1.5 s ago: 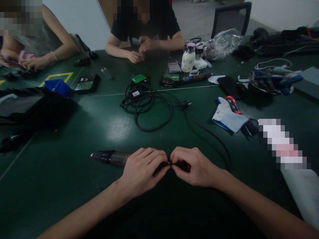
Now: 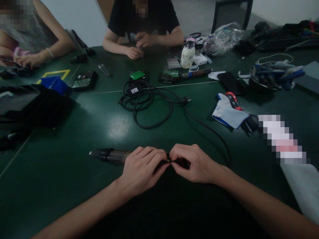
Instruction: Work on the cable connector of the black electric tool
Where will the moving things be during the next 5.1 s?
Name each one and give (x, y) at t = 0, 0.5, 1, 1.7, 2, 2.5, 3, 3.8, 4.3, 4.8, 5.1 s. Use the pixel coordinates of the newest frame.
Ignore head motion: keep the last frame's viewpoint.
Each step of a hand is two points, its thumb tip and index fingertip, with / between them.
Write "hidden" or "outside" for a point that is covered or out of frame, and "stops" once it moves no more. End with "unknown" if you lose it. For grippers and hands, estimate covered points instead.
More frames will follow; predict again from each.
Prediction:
black corded electric screwdriver: (134, 159) (133, 159) (133, 158) (134, 159) (133, 159) (133, 158) (133, 158) (132, 159) (76, 144) (48, 149) (81, 140)
left hand: (166, 163)/(166, 158) (166, 165)/(168, 158) (166, 163)/(168, 159) (166, 165)/(169, 158) (167, 165)/(168, 158) (166, 165)/(170, 158) (167, 163)/(168, 158) (162, 164)/(168, 159) (111, 125)/(107, 121) (88, 121)/(78, 124) (120, 130)/(115, 130)
right hand: (174, 163)/(175, 164) (174, 163)/(175, 164) (174, 163)/(175, 164) (174, 163)/(175, 164) (174, 163)/(175, 164) (174, 163)/(175, 164) (174, 163)/(175, 164) (174, 165)/(171, 162) (179, 155)/(170, 151) (180, 146)/(172, 140) (186, 147)/(176, 144)

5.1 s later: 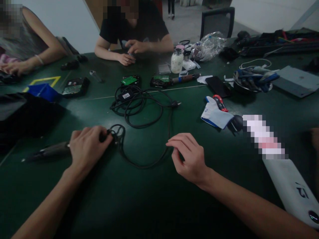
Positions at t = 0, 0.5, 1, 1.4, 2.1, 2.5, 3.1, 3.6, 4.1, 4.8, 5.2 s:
black corded electric screwdriver: (70, 147) (137, 141) (129, 144) (125, 154) (128, 154) stops
left hand: (112, 135)/(106, 135) (144, 165)/(155, 160) (146, 157)/(150, 142) (146, 159)/(144, 144) (155, 160)/(159, 151) (159, 161)/(163, 154) (159, 161)/(161, 154) (159, 161)/(162, 153) (157, 161)/(165, 153) (159, 160)/(162, 153) (160, 160)/(162, 153)
right hand: (174, 149)/(165, 146) (170, 158)/(169, 163) (162, 170)/(166, 166) (164, 164)/(164, 163) (167, 164)/(172, 167) (172, 144)/(176, 153) (167, 154)/(167, 156) (169, 155)/(179, 161) (169, 158)/(174, 160) (168, 155)/(168, 155) (168, 157)/(165, 155)

